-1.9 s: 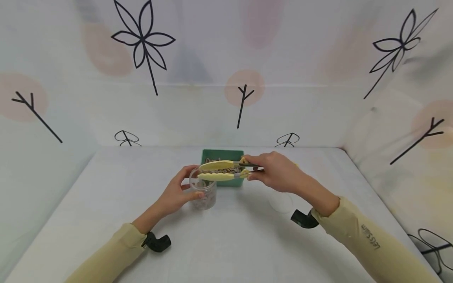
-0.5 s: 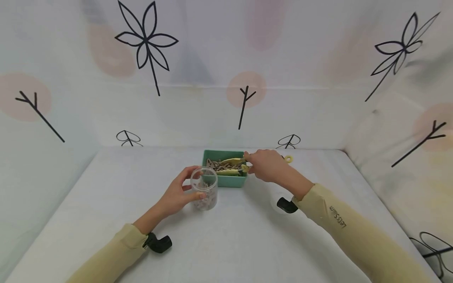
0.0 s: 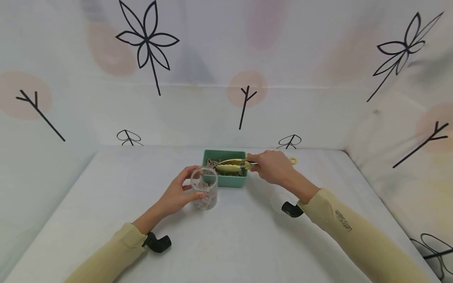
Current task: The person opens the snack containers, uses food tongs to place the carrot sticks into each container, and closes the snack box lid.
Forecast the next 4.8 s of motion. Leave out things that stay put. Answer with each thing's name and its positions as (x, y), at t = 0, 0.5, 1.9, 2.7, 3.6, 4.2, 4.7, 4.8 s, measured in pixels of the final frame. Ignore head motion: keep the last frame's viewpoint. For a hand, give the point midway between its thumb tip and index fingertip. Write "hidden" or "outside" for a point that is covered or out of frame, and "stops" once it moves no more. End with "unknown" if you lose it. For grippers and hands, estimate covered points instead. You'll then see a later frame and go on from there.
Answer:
yellow-tipped food tongs: (246, 164) (251, 159) (238, 171) (249, 161) (240, 164) (243, 162) (249, 155) (250, 154)
bunch of brownish sticks: hidden hidden hidden hidden hidden (216, 162) (219, 153) (219, 151)
right hand: (256, 164) (261, 160) (251, 172) (261, 161) (246, 164) (253, 162) (261, 154) (262, 153)

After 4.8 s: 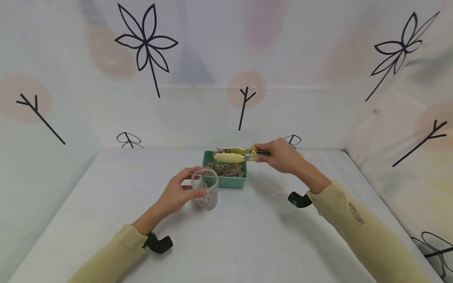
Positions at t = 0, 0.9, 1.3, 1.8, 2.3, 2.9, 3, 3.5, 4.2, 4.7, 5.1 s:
yellow-tipped food tongs: (249, 155) (239, 169) (237, 171) (237, 171) (233, 171) (251, 157) (254, 157) (253, 159) (243, 165) (246, 163) (249, 158)
bunch of brownish sticks: (219, 152) (205, 169) (206, 172) (206, 174) hidden hidden hidden hidden hidden hidden hidden
right hand: (262, 153) (253, 167) (251, 170) (250, 170) (246, 169) (263, 154) (266, 155) (260, 160) (251, 165) (257, 161) (260, 156)

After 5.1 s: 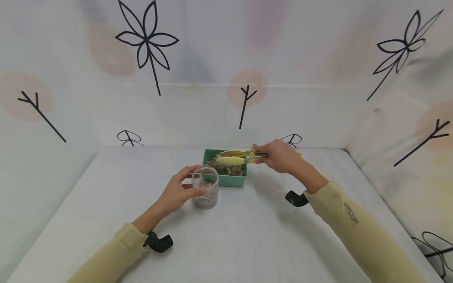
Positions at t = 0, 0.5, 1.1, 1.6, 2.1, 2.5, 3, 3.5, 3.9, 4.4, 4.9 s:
yellow-tipped food tongs: (250, 157) (250, 145) (237, 153) (235, 166) (236, 170) (237, 169) (245, 160) (252, 160) (244, 163) (238, 162) (241, 157)
bunch of brownish sticks: (218, 160) (218, 145) (199, 154) (202, 166) (205, 172) hidden hidden hidden hidden hidden hidden
right hand: (260, 155) (263, 145) (251, 152) (248, 165) (250, 169) (251, 168) (258, 160) (261, 159) (249, 162) (244, 160) (250, 155)

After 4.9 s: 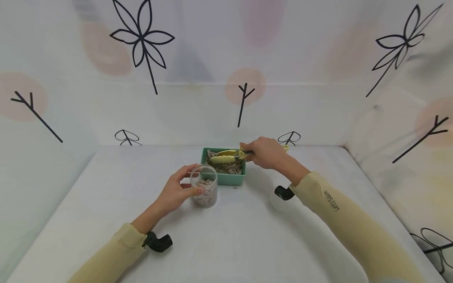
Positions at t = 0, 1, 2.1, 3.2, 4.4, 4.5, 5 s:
yellow-tipped food tongs: (240, 156) (247, 157) (238, 167) (252, 155) (246, 154) (246, 153) (244, 145)
bunch of brownish sticks: (212, 156) (208, 156) (204, 177) hidden hidden hidden hidden
bunch of brownish sticks: hidden hidden hidden hidden (222, 163) (222, 162) (212, 152)
right hand: (249, 154) (259, 155) (251, 166) (260, 155) (257, 154) (257, 152) (256, 145)

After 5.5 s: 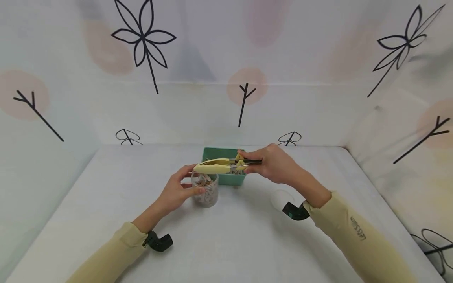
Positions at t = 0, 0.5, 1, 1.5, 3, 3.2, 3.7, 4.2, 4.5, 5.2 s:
yellow-tipped food tongs: (236, 165) (236, 168) (248, 153) (245, 161) (244, 155) (245, 150) (246, 143) (239, 167) (239, 167) (244, 160)
bunch of brownish sticks: hidden hidden hidden hidden (213, 155) (212, 150) (204, 140) (201, 167) (200, 168) hidden
right hand: (249, 164) (248, 166) (260, 153) (253, 161) (255, 154) (257, 150) (260, 144) (253, 166) (253, 167) (257, 161)

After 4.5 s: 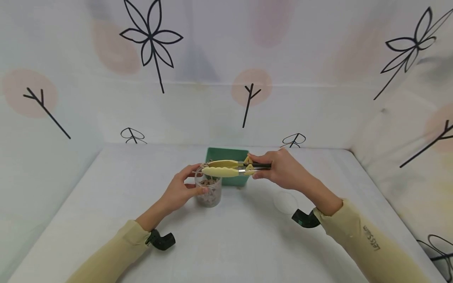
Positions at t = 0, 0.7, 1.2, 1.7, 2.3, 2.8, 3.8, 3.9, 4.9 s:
yellow-tipped food tongs: (243, 167) (248, 161) (259, 154) (247, 161) (238, 160) (242, 158) (243, 165) (243, 165) (248, 154)
right hand: (258, 167) (261, 161) (271, 155) (254, 160) (245, 160) (253, 157) (257, 163) (257, 163) (260, 154)

